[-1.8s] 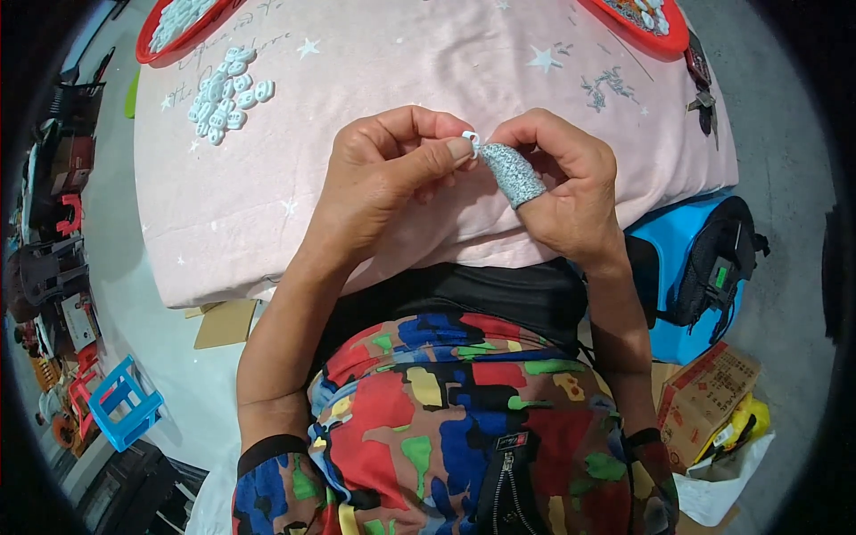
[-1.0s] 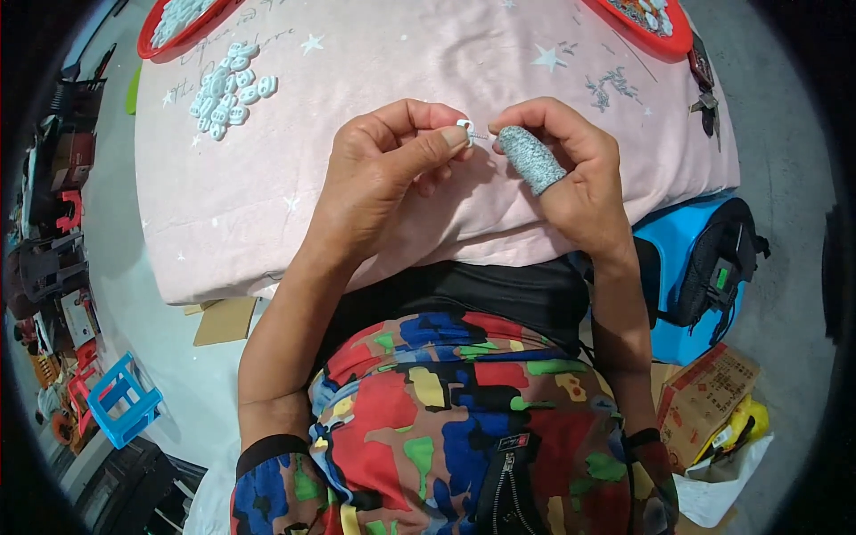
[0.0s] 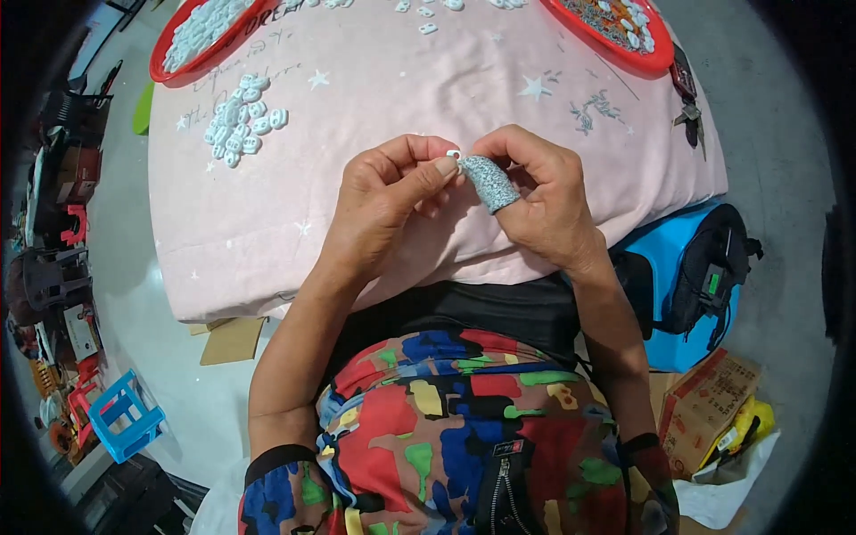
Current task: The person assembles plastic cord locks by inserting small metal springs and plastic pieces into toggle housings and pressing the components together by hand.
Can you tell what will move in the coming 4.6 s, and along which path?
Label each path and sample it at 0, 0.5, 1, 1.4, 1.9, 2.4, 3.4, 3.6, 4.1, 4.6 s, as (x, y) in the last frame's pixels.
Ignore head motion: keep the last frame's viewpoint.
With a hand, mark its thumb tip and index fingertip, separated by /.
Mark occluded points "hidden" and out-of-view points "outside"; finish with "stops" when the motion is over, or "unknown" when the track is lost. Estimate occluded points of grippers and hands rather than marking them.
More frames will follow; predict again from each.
white plastic cord lock insert: (453, 158) (431, 143) (425, 136) (427, 139) (435, 142) (427, 138) (431, 145) stops
small metal spring: (453, 157) (444, 152) (439, 142) (442, 147) (449, 154) stops
white oval toggle housing: (453, 4) (453, 4) (475, 69) (475, 119) (461, 140) (465, 142) (459, 164) (456, 165) (456, 161) (468, 155)
left hand: (450, 162)/(454, 161) (429, 146)/(434, 145) (421, 136)/(427, 136) (426, 142)/(436, 142) (432, 144)/(440, 143) (426, 139)/(437, 138) (426, 149)/(437, 146) stops
right hand: (481, 172)/(478, 160) (489, 22)/outside (502, 82)/(478, 55) (488, 140)/(461, 103) (488, 162)/(454, 120) (485, 163)/(456, 132) (482, 172)/(456, 140) (480, 176)/(452, 142) (479, 178)/(456, 142) (489, 175)/(468, 141)

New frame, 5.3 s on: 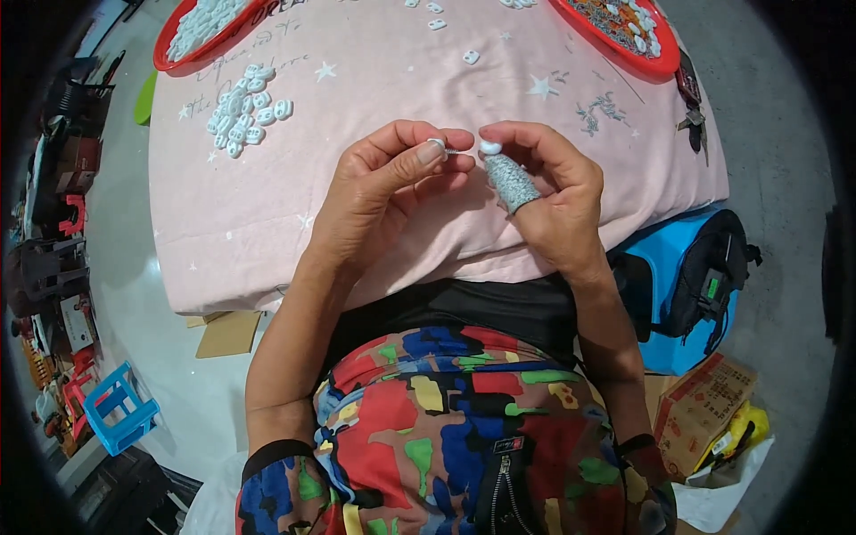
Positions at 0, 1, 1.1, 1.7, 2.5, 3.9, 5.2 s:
white plastic cord lock insert: (439, 144) (445, 144) (446, 144) (445, 142) (432, 137) (457, 155) (465, 160)
small metal spring: (456, 152) (459, 149) (459, 152) (457, 143) (444, 137) (470, 161) (475, 169)
white oval toggle housing: (490, 147) (487, 149) (487, 145) (482, 123) (488, 125) (485, 154) (490, 165)
left hand: (435, 144)/(444, 141) (441, 145)/(447, 144) (442, 145)/(447, 143) (436, 144)/(442, 138) (425, 139)/(432, 138) (455, 159)/(453, 151) (461, 168)/(459, 159)
right hand: (490, 174)/(483, 137) (503, 168)/(486, 125) (507, 168)/(488, 125) (509, 148)/(496, 115) (510, 136)/(499, 107) (507, 163)/(487, 147) (510, 176)/(492, 160)

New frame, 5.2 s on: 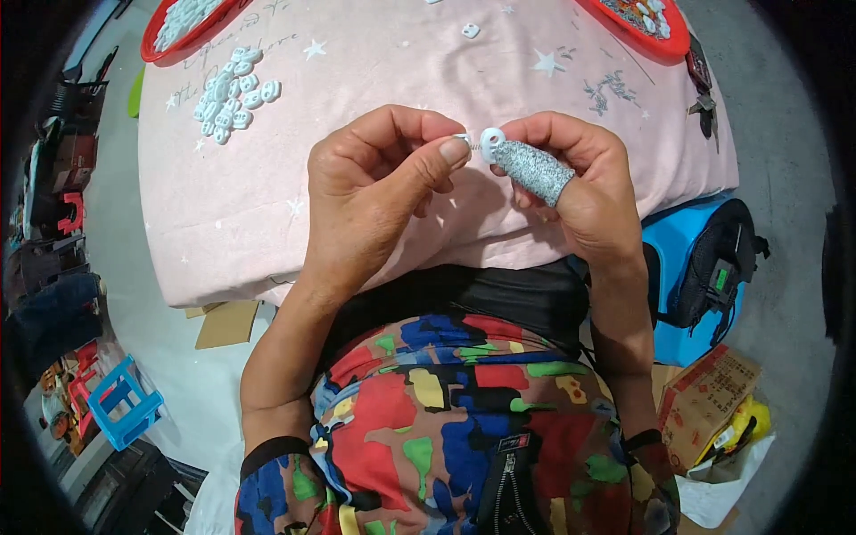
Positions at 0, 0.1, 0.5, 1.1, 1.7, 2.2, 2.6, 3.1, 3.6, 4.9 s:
white plastic cord lock insert: (465, 138) (465, 142) (467, 143) (468, 144) (467, 145) (466, 145) (465, 142) (468, 158) (474, 161) hidden
white oval toggle housing: (492, 143) (494, 148) (484, 151) (484, 147) (482, 149) (487, 147) (478, 143) (482, 149) (486, 150) (488, 176)
left hand: (460, 147)/(458, 137) (461, 148)/(459, 138) (463, 150)/(463, 141) (459, 144)/(465, 141) (458, 144)/(460, 138) (460, 149)/(460, 141) (458, 142)/(462, 136) (454, 137)/(462, 135) (463, 142)/(472, 152) (473, 160)/(471, 186)
right hand: (514, 155)/(495, 138) (512, 158)/(497, 141) (503, 165)/(489, 149) (512, 160)/(486, 139) (509, 169)/(479, 142) (523, 164)/(486, 140) (509, 159)/(479, 138) (515, 176)/(478, 142) (491, 179)/(488, 130) (500, 193)/(477, 140)

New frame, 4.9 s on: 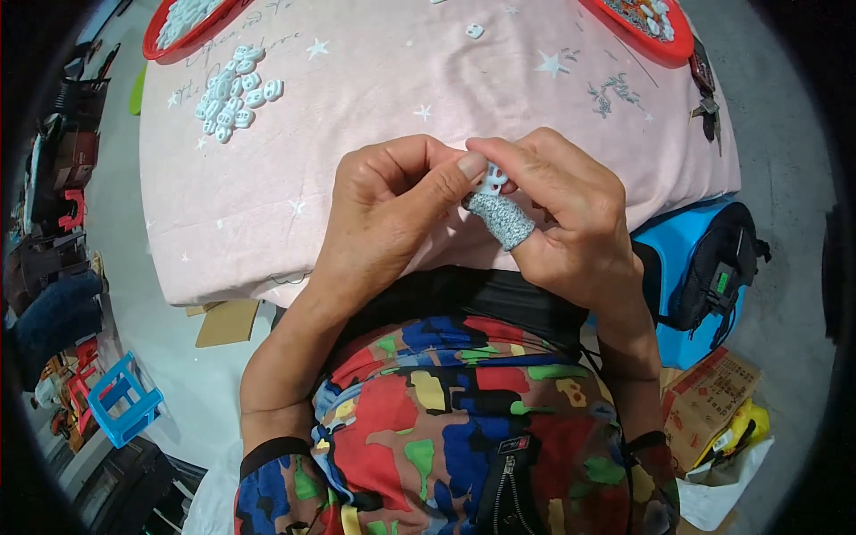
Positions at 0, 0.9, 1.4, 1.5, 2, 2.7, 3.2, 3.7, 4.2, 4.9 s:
white oval toggle housing: (492, 178) (495, 177) (487, 178) (486, 179) (480, 189) (475, 174) (239, 104) hidden hidden hidden
white plastic cord lock insert: (475, 31) (475, 31) (475, 31) (475, 31) (475, 31) (475, 31) (475, 31) (475, 31) (478, 44) (464, 115)
left hand: (477, 162)/(474, 188) (474, 166)/(477, 186) (471, 167)/(473, 184) (471, 170)/(472, 185) (463, 179)/(466, 190) (459, 167)/(461, 183) (236, 113)/(238, 112) (343, 43)/(345, 22) (478, 41)/(473, 50) (455, 105)/(468, 104)
right hand: (503, 195)/(481, 142) (501, 192)/(485, 141) (501, 193)/(501, 168) (501, 192)/(502, 172) (499, 201)/(505, 179) (489, 192)/(483, 159) (582, 100)/(580, 77) (576, 80)/(572, 68) (557, 99)/(556, 84) (510, 127)/(503, 115)

